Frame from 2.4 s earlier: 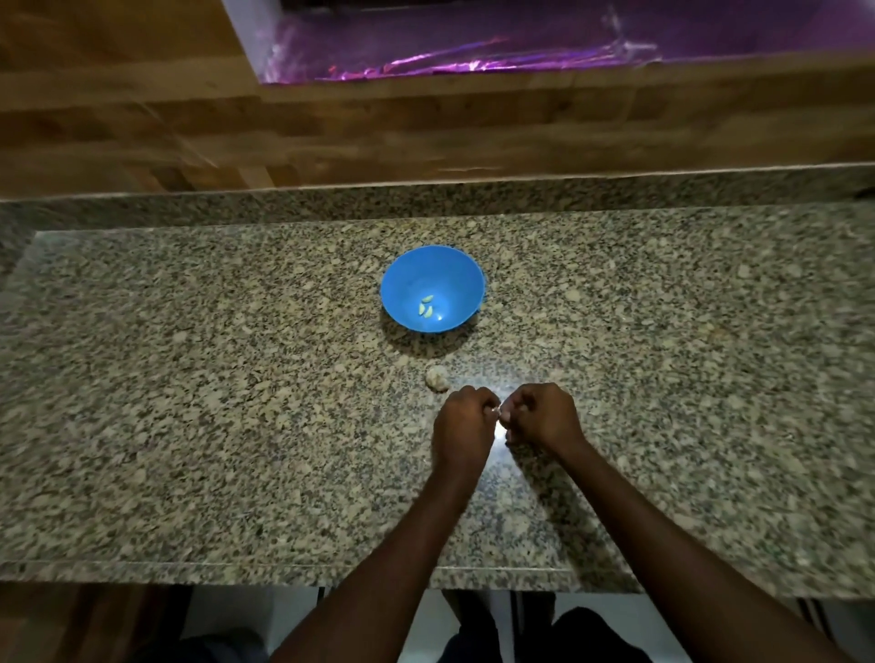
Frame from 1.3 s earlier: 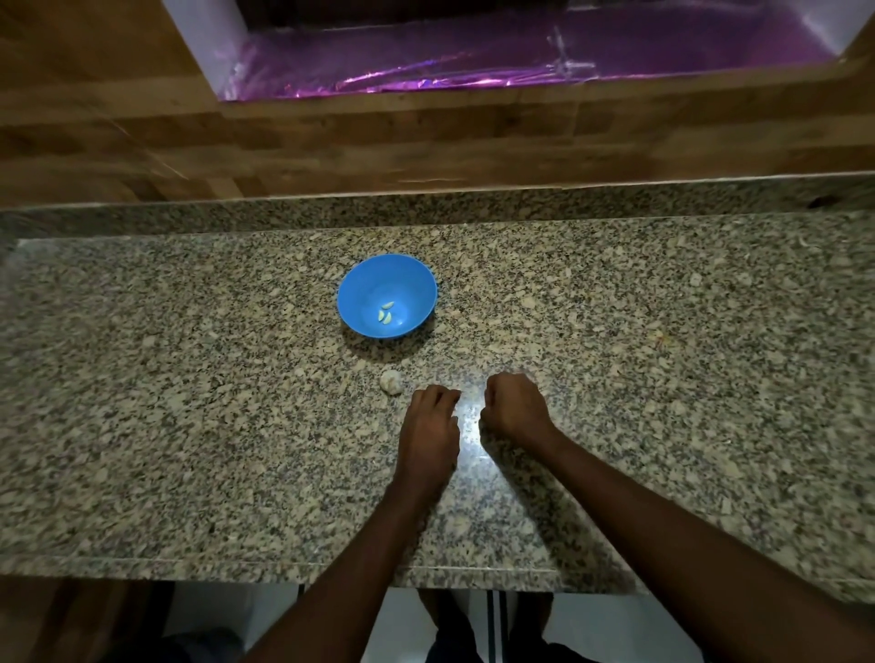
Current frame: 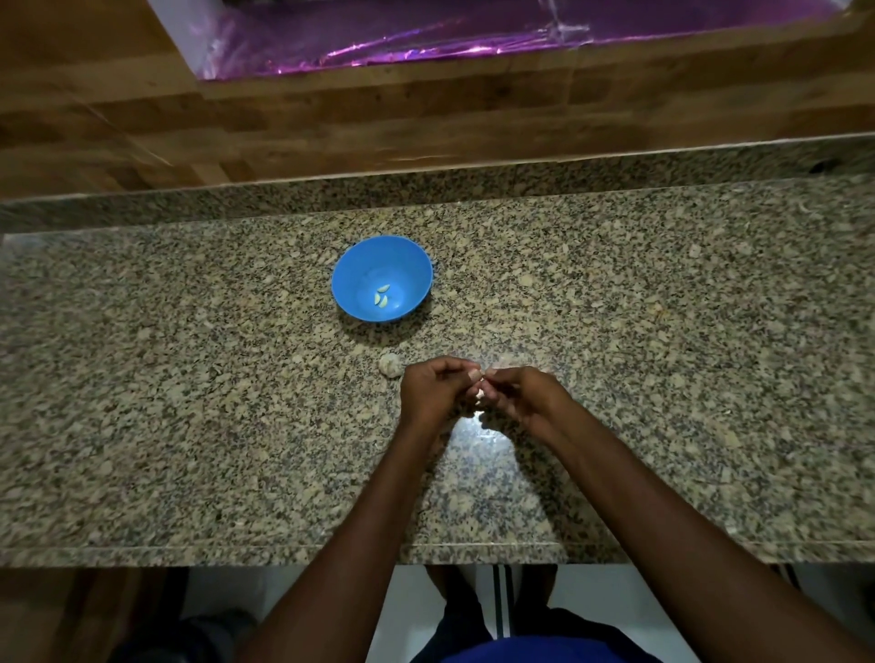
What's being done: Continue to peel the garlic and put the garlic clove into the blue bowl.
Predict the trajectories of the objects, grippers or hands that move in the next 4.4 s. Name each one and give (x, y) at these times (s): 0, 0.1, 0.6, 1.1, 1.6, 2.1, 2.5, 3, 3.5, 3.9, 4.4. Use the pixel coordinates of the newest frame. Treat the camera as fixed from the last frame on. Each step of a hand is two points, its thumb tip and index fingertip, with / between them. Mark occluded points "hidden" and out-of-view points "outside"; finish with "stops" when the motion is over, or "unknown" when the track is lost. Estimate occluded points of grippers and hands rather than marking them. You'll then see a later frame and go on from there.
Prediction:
small garlic clove: (480, 376) (481, 378) (479, 376) (477, 383) (468, 378) (464, 368) (452, 363) hidden hidden hidden hidden
garlic skin scraps: hidden hidden hidden hidden hidden (470, 367) (481, 356) (497, 367) (485, 393) (452, 410) (303, 470)
left hand: (476, 377)/(477, 371) (472, 375)/(474, 370) (471, 372)/(473, 375) (468, 381)/(472, 381) (460, 382)/(462, 375) (452, 372)/(456, 364) (448, 366)/(451, 358) (471, 365)/(473, 366) (431, 402)/(435, 405) (413, 420)/(417, 422) (290, 477)/(292, 474)
right hand: (489, 383)/(484, 381) (491, 384)/(483, 382) (485, 373)/(488, 376) (488, 391)/(482, 391) (480, 384)/(479, 388) (478, 369)/(477, 371) (484, 347)/(480, 365) (508, 368)/(500, 380) (490, 389)/(486, 387) (455, 411)/(455, 409) (319, 459)/(321, 464)

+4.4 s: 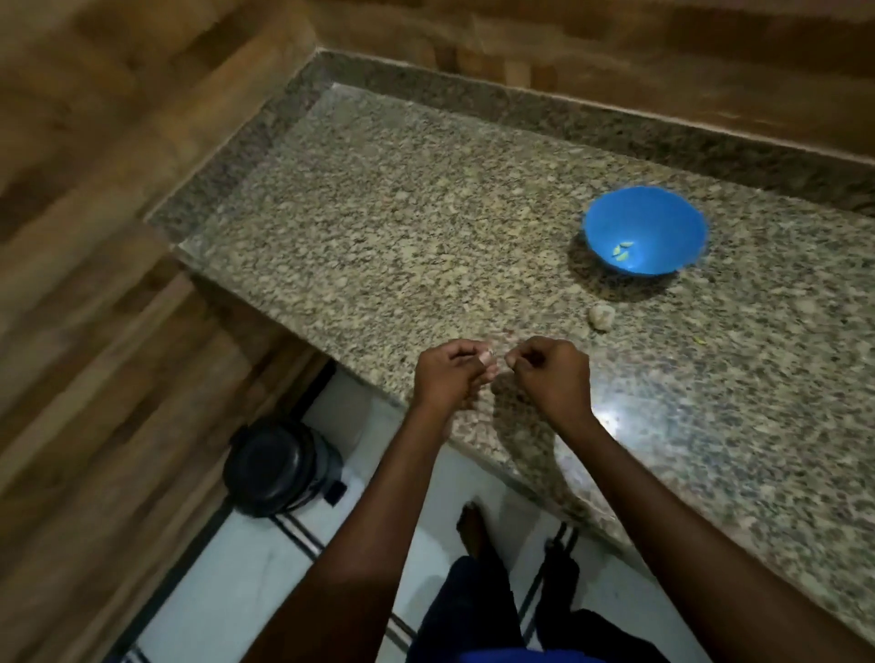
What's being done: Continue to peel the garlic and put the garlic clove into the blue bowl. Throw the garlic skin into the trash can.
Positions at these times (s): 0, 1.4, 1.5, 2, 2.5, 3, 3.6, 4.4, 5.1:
garlic skin scraps: (498, 360) (218, 481) (235, 480) hidden hidden hidden hidden hidden hidden
left hand: (486, 358)/(490, 357) (210, 487)/(214, 485) (226, 485)/(225, 482) (249, 467)/(255, 469) (226, 453)/(233, 449) (198, 398)/(207, 393) (567, 396)/(584, 402) (618, 350)/(630, 343) (590, 332)/(608, 295)
right hand: (513, 359)/(513, 364) (228, 477)/(244, 479) (244, 476)/(261, 477) (267, 468)/(283, 460) (246, 449)/(239, 450) (224, 392)/(222, 397) (629, 411)/(609, 416) (707, 331)/(702, 333) (662, 273)/(660, 281)

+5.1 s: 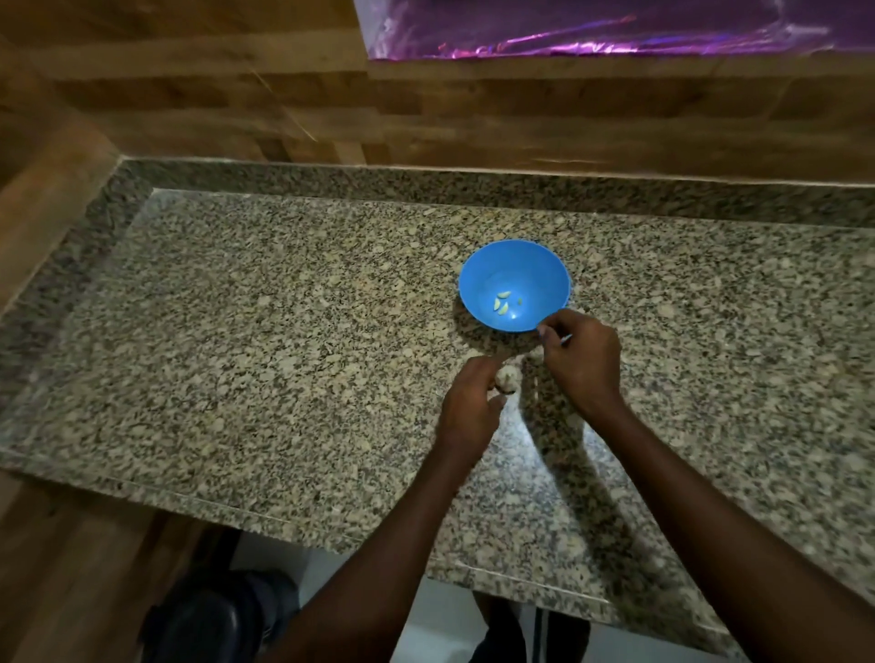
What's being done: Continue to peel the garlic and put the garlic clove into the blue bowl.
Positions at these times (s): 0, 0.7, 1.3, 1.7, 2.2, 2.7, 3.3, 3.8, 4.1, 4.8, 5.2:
garlic bulb: (507, 379) (553, 407) (545, 394) (547, 400) (543, 394) (543, 394) (543, 394) (543, 394) (543, 394) hidden hidden
garlic clove: hidden hidden (604, 413) (601, 421) hidden hidden hidden hidden (618, 441) (621, 413) (609, 415)
left hand: (499, 398)/(503, 357) (554, 419)/(553, 397) (554, 411)/(555, 386) (543, 420)/(553, 397) (564, 454)/(581, 429) (567, 454)/(578, 424) (570, 463)/(576, 424) (573, 463)/(579, 424) (619, 439)/(615, 436) (608, 413)/(614, 409) (605, 409)/(608, 406)
right hand: (544, 329)/(545, 336) (573, 415)/(570, 420) (608, 414)/(599, 418) (614, 423)/(607, 423) (615, 440)/(617, 439) (616, 434)/(623, 434) (634, 429)/(630, 436) (617, 430)/(626, 438) (614, 444)/(615, 448) (635, 431)/(624, 436) (614, 409)/(609, 444)

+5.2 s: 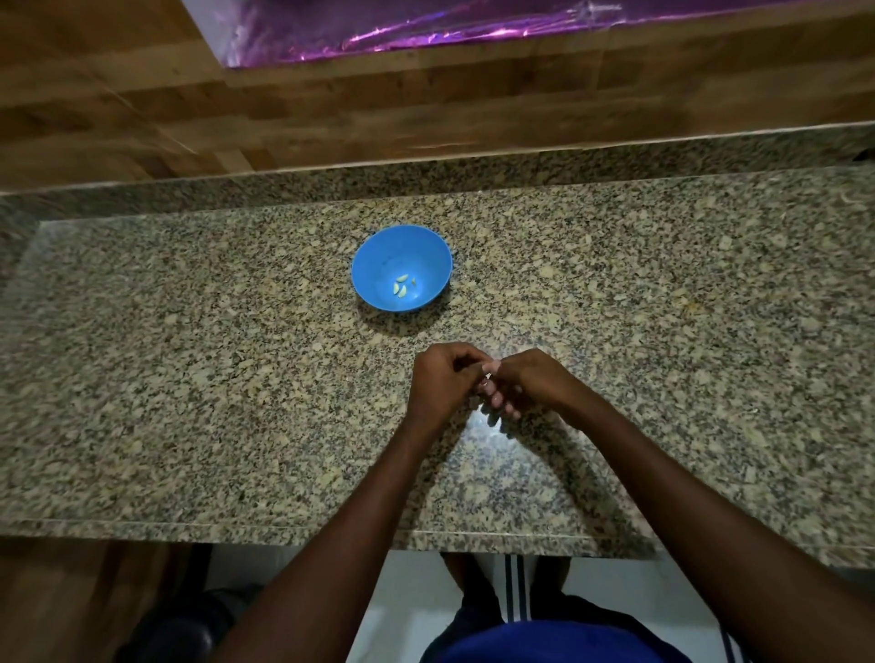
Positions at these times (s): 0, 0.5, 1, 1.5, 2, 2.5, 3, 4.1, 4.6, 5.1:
garlic clove: (489, 372) (482, 374) (491, 381) (481, 380) (482, 381) (481, 376) (473, 374) (492, 357) (512, 366) (512, 366)
garlic skin scraps: hidden hidden hidden hidden hidden hidden (494, 385) (515, 369) (524, 381) (518, 403)
left hand: (485, 367)/(488, 364) (477, 372)/(480, 369) (469, 379)/(482, 375) (470, 375)/(473, 379) (474, 382)/(477, 379) (472, 379)/(477, 375) (473, 381)/(479, 372) (479, 359)/(488, 356) (493, 407)/(488, 390) (469, 425)/(482, 425)
right hand: (492, 365)/(492, 397) (492, 370)/(493, 391) (504, 387)/(493, 404) (503, 400)/(486, 405) (483, 381)/(480, 402) (483, 379)/(478, 401) (497, 387)/(498, 406) (517, 366)/(516, 391) (529, 385)/(528, 391) (523, 414)/(523, 413)

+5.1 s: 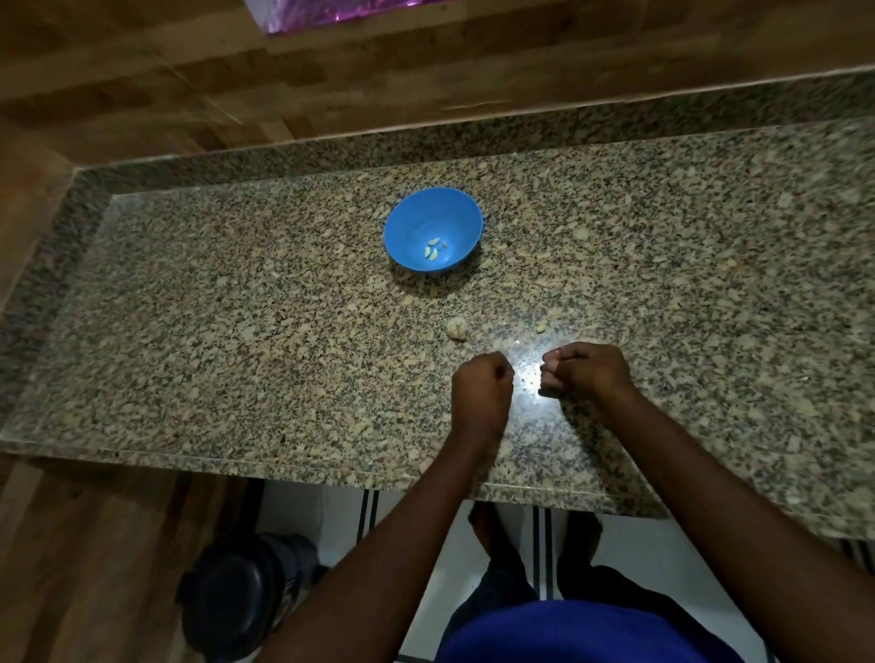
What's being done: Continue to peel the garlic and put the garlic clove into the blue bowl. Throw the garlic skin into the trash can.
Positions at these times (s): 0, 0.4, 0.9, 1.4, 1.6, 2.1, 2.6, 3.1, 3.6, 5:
garlic skin scraps: (544, 362) (418, 412) (146, 597) outside outside (195, 630) hidden hidden hidden hidden
left hand: (494, 382)/(507, 382) (417, 419)/(412, 412) (142, 614)/(127, 614) outside outside (189, 640)/(186, 634) (201, 614)/(206, 613) (129, 640)/(129, 631) (132, 564)/(112, 561) (461, 390)/(471, 377)
right hand: (550, 374)/(549, 372) (462, 401)/(458, 401) (191, 574)/(175, 574) outside outside (208, 602)/(218, 594) (229, 587)/(239, 572) (163, 606)/(167, 610) (155, 538)/(146, 556) (514, 304)/(512, 308)

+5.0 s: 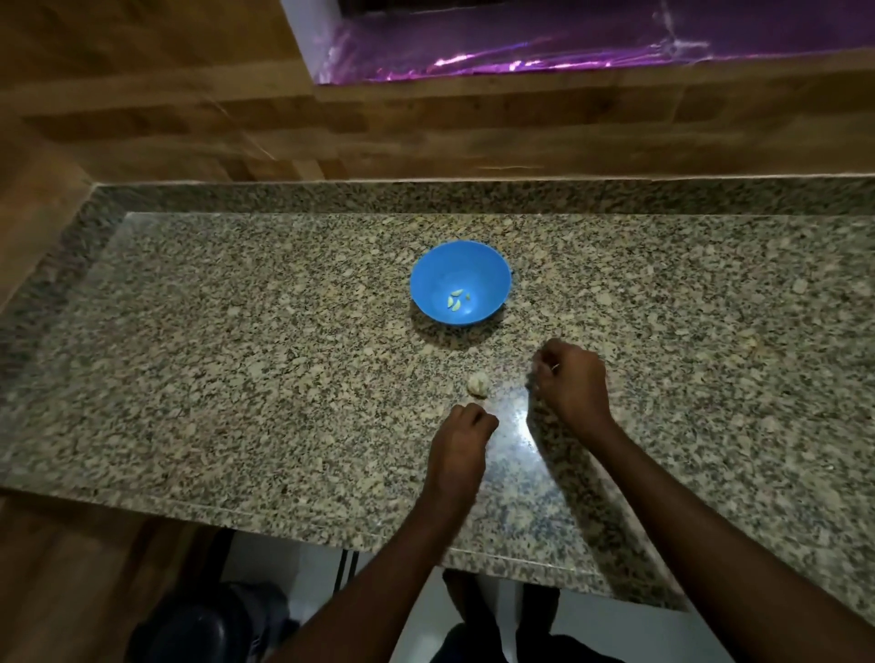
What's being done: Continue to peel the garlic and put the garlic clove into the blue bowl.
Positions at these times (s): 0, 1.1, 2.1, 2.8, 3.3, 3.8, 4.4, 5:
garlic clove: hidden hidden (496, 389) (539, 408) (541, 409) (541, 410) (549, 412) (551, 404)
left hand: (480, 450)/(492, 438) (486, 400)/(483, 378) (466, 386)/(462, 365) (522, 436)/(514, 387) (516, 439)/(512, 386) (516, 437)/(513, 386) (547, 417)/(549, 412) (542, 398)/(546, 402)
right hand: (542, 367)/(540, 370) (506, 393)/(499, 390) (499, 399)/(494, 393) (542, 414)/(544, 420) (546, 420)/(547, 420) (542, 415)/(546, 419) (554, 420)/(559, 425) (553, 394)/(549, 423)

